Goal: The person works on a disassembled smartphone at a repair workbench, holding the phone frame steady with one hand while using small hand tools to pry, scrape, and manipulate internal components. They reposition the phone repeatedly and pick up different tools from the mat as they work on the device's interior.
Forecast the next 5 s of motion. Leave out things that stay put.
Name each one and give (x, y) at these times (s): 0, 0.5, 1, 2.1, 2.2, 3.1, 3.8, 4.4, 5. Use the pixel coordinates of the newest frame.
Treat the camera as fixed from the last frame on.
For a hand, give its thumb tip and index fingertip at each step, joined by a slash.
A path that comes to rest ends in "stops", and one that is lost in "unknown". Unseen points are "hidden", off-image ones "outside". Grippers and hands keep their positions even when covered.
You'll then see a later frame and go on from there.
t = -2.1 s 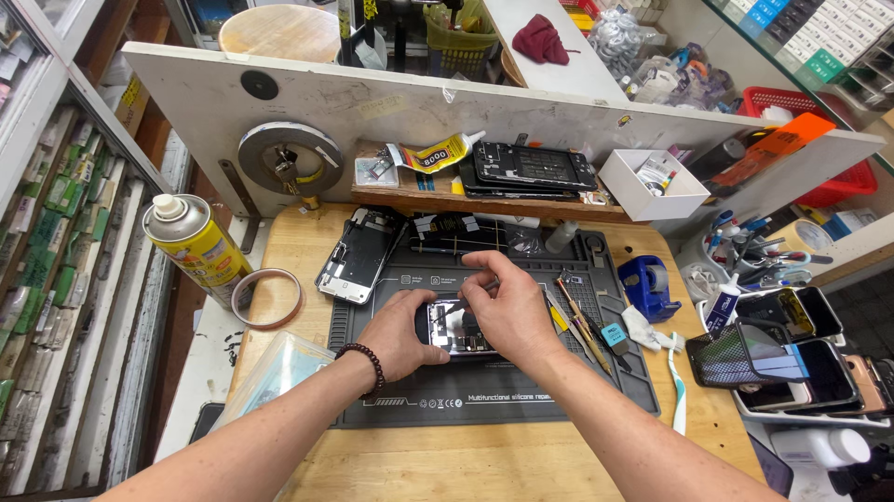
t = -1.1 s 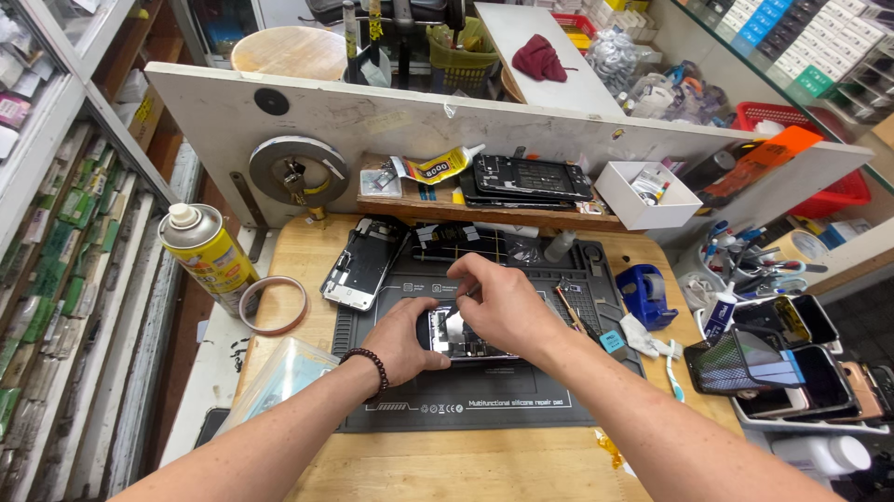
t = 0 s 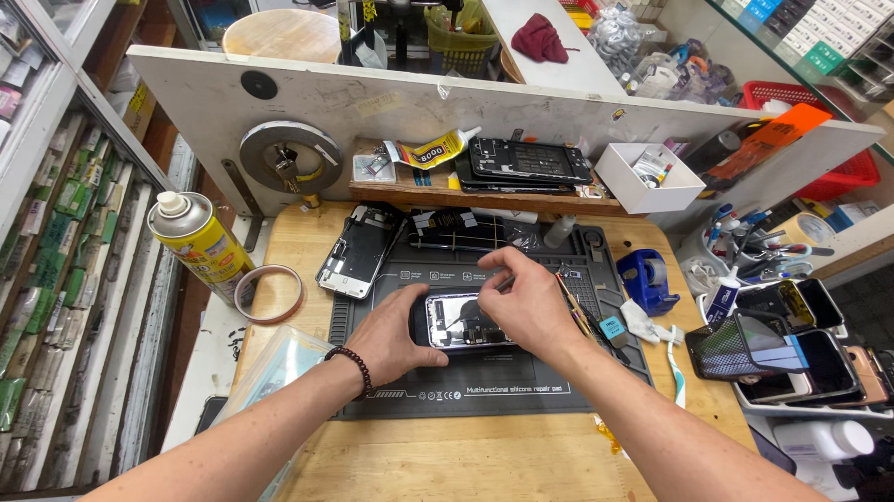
opened phone frame with silver interior: (475, 319) (474, 319) (481, 318) (477, 321) (473, 324) (490, 319) (490, 319) (488, 328) (494, 311)
black rectangular support pad: (472, 323) (471, 323) (480, 324) (478, 325) (476, 330) (490, 323) (492, 326) (486, 332) (491, 317)
thin metal scraping tool: (496, 289) (504, 300) (542, 296) (578, 363) (579, 367) hidden (594, 364) stops
left hand: (441, 364)/(421, 287) (439, 361)/(423, 290) (436, 361)/(423, 291) (450, 376)/(422, 320) (437, 337)/(421, 309) (455, 348)/(451, 313) (458, 367)/(462, 343) (463, 363)/(447, 321) (526, 371)/(480, 288)
right hand: (489, 295)/(485, 268) (482, 308)/(481, 283) (534, 296)/(530, 271) (569, 367)/(567, 332) (570, 350)/(569, 323) (516, 327)/(520, 318) (502, 357)/(516, 333) (512, 351)/(518, 331) (576, 337)/(581, 330)

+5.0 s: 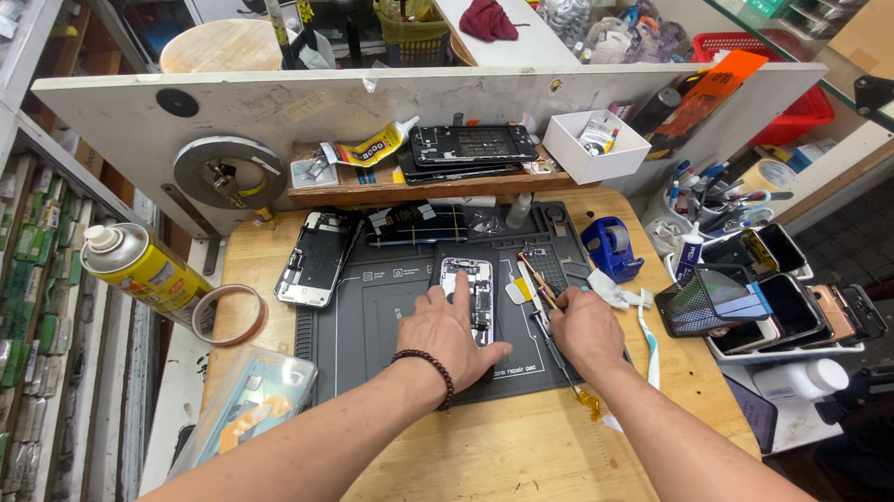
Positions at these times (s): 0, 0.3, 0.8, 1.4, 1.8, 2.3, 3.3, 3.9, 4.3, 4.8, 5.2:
opened phone frame with silver interior: (467, 300) (469, 292) (462, 308) (460, 301) (455, 301) (443, 304) stops
black rectangular support pad: (465, 305) (468, 296) (462, 311) (462, 304) (458, 303) (437, 308) stops
brass-handled precision screwdriver: (548, 293) (547, 285) (555, 261) (549, 260) (571, 253) (416, 278) (391, 277) (386, 277) (386, 277) hidden hidden
left hand: (505, 355)/(451, 278) (487, 341)/(449, 256) (431, 361)/(456, 262) (455, 340)/(439, 275) (450, 349)/(431, 264) (421, 342)/(403, 282) (423, 342)/(406, 285) (423, 343)/(406, 286) (423, 343)/(408, 286) (423, 341)/(415, 290) (423, 342)/(409, 285)
right hand: (555, 313)/(561, 306) (549, 299)/(558, 300) (544, 266)/(548, 272) (531, 277)/(542, 273) (561, 263)/(569, 263) (439, 283)/(442, 275) (428, 279)/(430, 268) (427, 281)/(429, 267) (427, 281)/(429, 266) (404, 282)/(421, 276) (403, 274)/(411, 269)

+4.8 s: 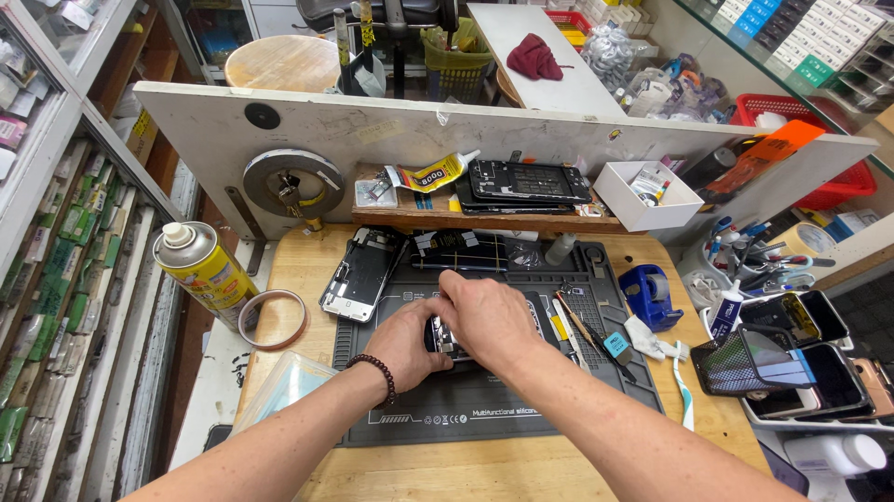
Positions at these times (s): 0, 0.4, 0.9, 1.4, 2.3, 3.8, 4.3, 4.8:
brass-handled precision screwdriver: hidden hidden hidden hidden (491, 300) (480, 302) (465, 297) (464, 297)
left hand: (449, 366)/(446, 314) (449, 366)/(440, 308) (448, 366)/(442, 311) (449, 366)/(440, 307) (401, 301)/(403, 300) (415, 329)/(420, 304) (447, 371)/(431, 311) (447, 370)/(432, 313)
right hand: (438, 305)/(455, 301) (438, 297)/(446, 293) (437, 303)/(443, 290) (454, 303)/(444, 295) (489, 289)/(489, 281) (474, 292)/(474, 276) (462, 290)/(462, 275) (462, 289)/(462, 276)

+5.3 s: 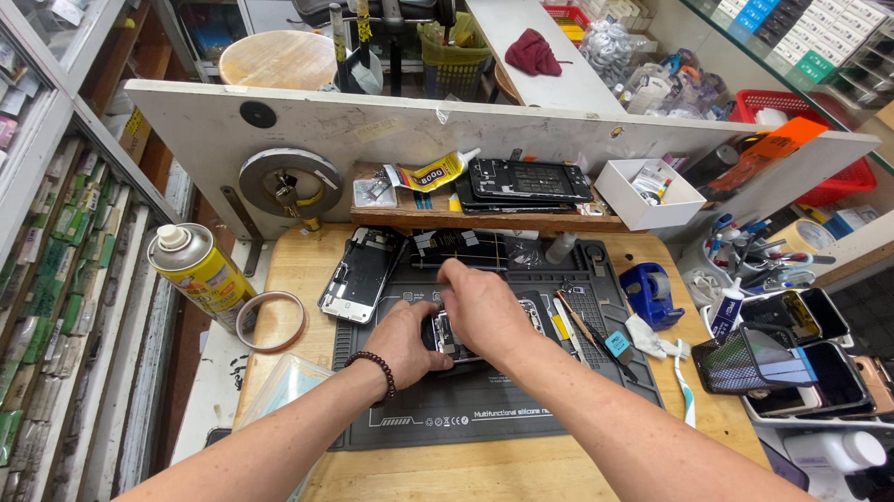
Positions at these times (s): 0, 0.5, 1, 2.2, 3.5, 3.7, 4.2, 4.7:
right hand: (443, 292)/(445, 279) (431, 297)/(440, 285) (442, 283)/(438, 276) (460, 290)/(460, 276) (459, 294)/(455, 281) stops

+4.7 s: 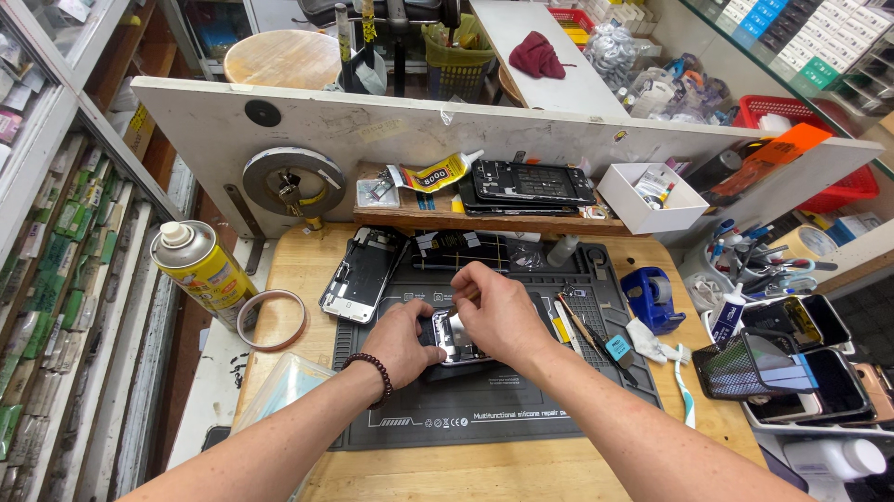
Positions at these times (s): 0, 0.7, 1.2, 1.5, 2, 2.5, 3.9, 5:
opened phone frame with silver interior: (478, 335) (481, 335) (483, 333) (491, 334) (496, 332) (486, 339) (478, 340) (486, 334)
brass-handled precision screwdriver: (465, 305) hidden hidden hidden hidden (466, 305) (495, 318) (474, 331)
left hand: (444, 360)/(429, 315) (445, 359)/(428, 314) (444, 360)/(429, 316) (444, 360)/(435, 311) (452, 357)/(446, 310) (447, 344)/(436, 314) (415, 316)/(430, 291) (451, 377)/(438, 308)
right hand: (458, 297)/(459, 288) (436, 296)/(452, 294) (441, 297)/(422, 283) (442, 298)/(428, 286) (459, 301)/(441, 283) (478, 298)/(475, 275) (493, 312)/(489, 295) (473, 322)/(470, 306)

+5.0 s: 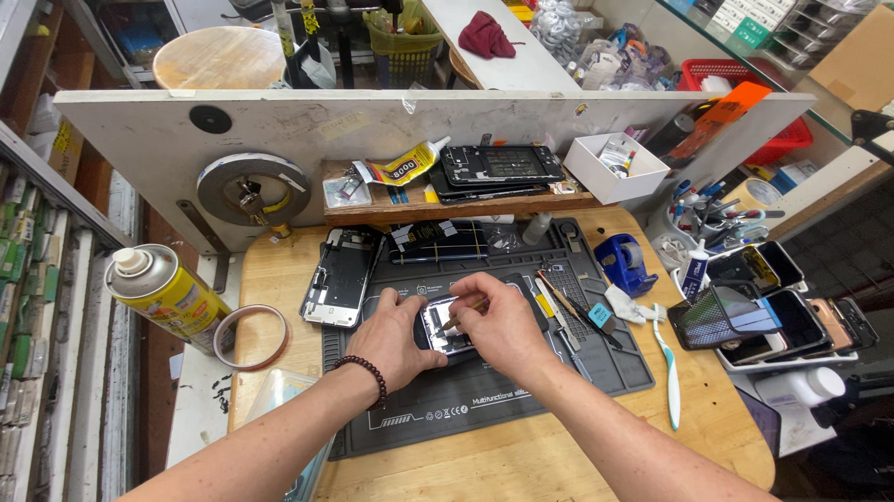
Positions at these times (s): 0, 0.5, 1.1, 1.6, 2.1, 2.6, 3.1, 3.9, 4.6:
brass-handled precision screwdriver: (460, 318) (458, 316) hidden hidden (445, 321) (468, 298) (455, 303) (486, 303) (482, 311)
left hand: (443, 366)/(421, 301) (443, 365)/(421, 300) (443, 362)/(422, 310) (439, 361)/(420, 297) (442, 362)/(420, 295) (439, 361)/(415, 295) (419, 317)/(416, 315) (400, 288)/(405, 282) (382, 301)/(390, 288)
right hand: (457, 310)/(453, 294) (455, 309)/(450, 293) (434, 319)/(421, 310) (438, 298)/(420, 288) (441, 302)/(425, 296) (478, 284)/(476, 269) (471, 288)/(469, 276) (499, 290)/(499, 279) (494, 297)/(493, 286)

